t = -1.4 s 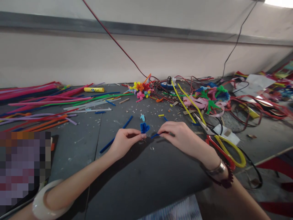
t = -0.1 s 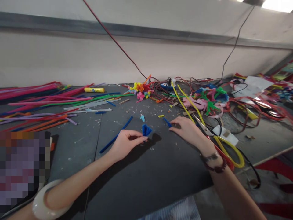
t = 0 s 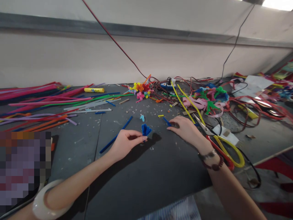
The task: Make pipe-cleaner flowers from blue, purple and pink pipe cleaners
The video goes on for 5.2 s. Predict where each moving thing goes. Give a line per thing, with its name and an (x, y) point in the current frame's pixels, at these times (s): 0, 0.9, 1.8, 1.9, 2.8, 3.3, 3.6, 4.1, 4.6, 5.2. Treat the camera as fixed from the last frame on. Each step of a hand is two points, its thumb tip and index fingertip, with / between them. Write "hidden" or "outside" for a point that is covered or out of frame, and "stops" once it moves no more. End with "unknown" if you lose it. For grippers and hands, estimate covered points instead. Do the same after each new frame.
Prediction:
blue pipe-cleaner flower: (146, 130) (145, 130) (145, 131) (145, 131) (144, 127) (143, 128) (143, 130) (142, 137) (141, 144) (145, 134)
short blue pipe-cleaner piece: (168, 122) (161, 122) (148, 133) (148, 135) hidden hidden hidden hidden hidden hidden
left hand: (147, 138)/(147, 141) (146, 138)/(146, 141) (147, 140)/(147, 143) (147, 140)/(148, 143) (144, 136)/(143, 137) (144, 138)/(147, 140) (145, 138)/(147, 141) (147, 149)/(148, 149) (146, 158)/(145, 158) (147, 145)/(148, 145)
right hand: (169, 127)/(169, 124) (166, 128)/(161, 126) (154, 131)/(148, 135) (152, 132)/(147, 136) (147, 134)/(146, 137) (147, 134)/(145, 135) (147, 134)/(146, 135) (146, 145)/(145, 144) (143, 153)/(144, 153) (145, 142)/(147, 146)

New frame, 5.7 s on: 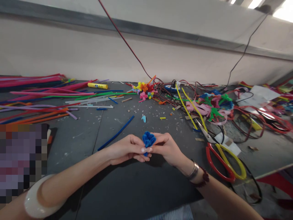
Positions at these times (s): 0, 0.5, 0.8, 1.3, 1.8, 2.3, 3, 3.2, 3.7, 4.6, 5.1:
blue pipe-cleaner flower: (148, 139) (151, 135) (150, 139) (153, 139) (154, 139) (147, 148) (140, 160) (140, 159) (145, 146) (150, 143) (146, 142)
left hand: (148, 152)/(149, 153) (149, 148)/(151, 147) (151, 151)/(151, 153) (151, 154)/(151, 160) (152, 151)/(149, 156) (144, 144)/(150, 143) (145, 150)/(152, 151) (145, 148)/(149, 148) (146, 151)/(145, 150) (146, 152)/(152, 145) (144, 145)/(150, 140)
right hand: (146, 151)/(148, 153) (148, 145)/(151, 148) (149, 149)/(150, 151) (148, 152)/(152, 151) (150, 151)/(151, 151) (144, 154)/(141, 155) (143, 168)/(139, 166) (142, 165)/(140, 165) (143, 152)/(144, 156) (146, 149)/(148, 153) (146, 147)/(146, 151)

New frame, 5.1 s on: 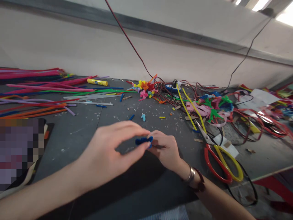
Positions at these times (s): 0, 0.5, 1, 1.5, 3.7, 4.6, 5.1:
blue pipe-cleaner flower: (145, 141) (142, 153) (142, 147) (145, 143) (145, 140) (153, 145) (156, 145)
left hand: (143, 143)/(150, 138) (144, 147)/(147, 149) (138, 145)/(144, 141) (136, 147)/(140, 145) (143, 150)/(147, 136) (149, 156)/(150, 156) (152, 155)/(150, 156)
right hand: (145, 146)/(145, 150) (140, 156)/(142, 160) (140, 155)/(137, 156) (144, 150)/(142, 152) (145, 144)/(144, 148) (147, 158)/(149, 155) (148, 158)/(151, 155)

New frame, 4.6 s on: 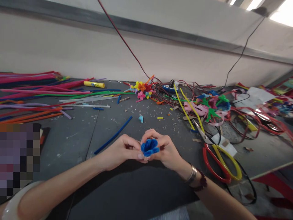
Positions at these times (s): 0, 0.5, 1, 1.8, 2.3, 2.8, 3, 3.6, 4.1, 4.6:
blue pipe-cleaner flower: (150, 147) (153, 148) (153, 153) (148, 152) (148, 150) (143, 152) (141, 157) (138, 160) (135, 171) (136, 163)
left hand: (146, 159)/(147, 159) (149, 158)/(147, 159) (151, 163)/(148, 167) (140, 152)/(149, 156) (141, 156)/(149, 159) (144, 159)/(145, 165) (140, 155)/(146, 150) (139, 153)/(147, 154) (138, 160)/(144, 168) (137, 157)/(144, 158)
right hand: (144, 161)/(145, 159) (145, 161)/(147, 158) (146, 166)/(149, 164) (142, 162)/(140, 162) (144, 159)/(143, 160) (141, 158)/(141, 157) (139, 159)/(141, 161) (138, 163)/(140, 166) (139, 179)/(135, 174) (137, 174)/(136, 169)

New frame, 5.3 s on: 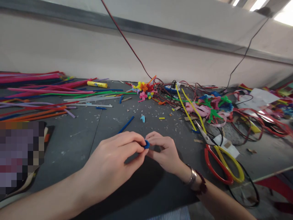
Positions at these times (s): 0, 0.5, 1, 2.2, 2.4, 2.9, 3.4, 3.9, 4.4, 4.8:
blue pipe-cleaner flower: (146, 145) (145, 145) (145, 145) (153, 128) (153, 128) (150, 130) (152, 130) (154, 134) (158, 144) (160, 140)
long blue pipe cleaner: (125, 127) (125, 127) (125, 127) (129, 129) (130, 133) (130, 134) (133, 140) (130, 172) (136, 197) (137, 191)
left hand: (143, 151)/(144, 155) (136, 135)/(138, 132) (135, 139)/(141, 139) (141, 132)/(139, 136) (141, 134)/(140, 138) (145, 137)/(145, 139) (149, 138)/(151, 143) (151, 143)/(143, 154) (156, 158)/(155, 168) (154, 153)/(155, 162)
right hand: (141, 152)/(142, 152) (145, 150)/(144, 150) (144, 150)/(142, 150) (150, 136)/(152, 137) (150, 136)/(151, 136) (148, 139)/(147, 138) (150, 138)/(149, 138) (153, 142)/(152, 142) (159, 158)/(152, 156) (158, 153)/(156, 154)

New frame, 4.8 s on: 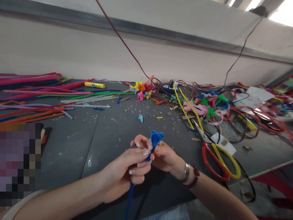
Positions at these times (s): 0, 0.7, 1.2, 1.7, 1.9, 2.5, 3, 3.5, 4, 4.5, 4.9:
blue pipe-cleaner flower: (156, 139) (152, 134) (149, 131) (149, 130) (149, 130) (151, 129) (152, 129) (150, 128) (156, 133) (152, 132) (153, 130)
long blue pipe cleaner: (131, 189) (132, 185) (134, 180) (135, 177) (135, 175) (148, 137) (124, 149) (127, 146) (129, 145) (131, 145) (127, 149)
left hand: (150, 151)/(151, 160) (150, 148)/(152, 156) (147, 144)/(148, 151) (147, 143)/(148, 149) (147, 142)/(148, 150) (146, 141)/(148, 151) (141, 141)/(149, 142) (144, 141)/(148, 145) (149, 145)/(148, 156) (149, 150)/(147, 161) (143, 143)/(145, 149)
right hand: (154, 151)/(152, 153) (151, 145)/(152, 149) (150, 139)/(150, 136) (152, 137)/(151, 137) (151, 137)/(150, 139) (149, 139)/(148, 140) (144, 141)/(148, 138) (149, 136)/(148, 140) (148, 145)/(149, 144) (149, 146)/(148, 147) (146, 138)/(143, 137)

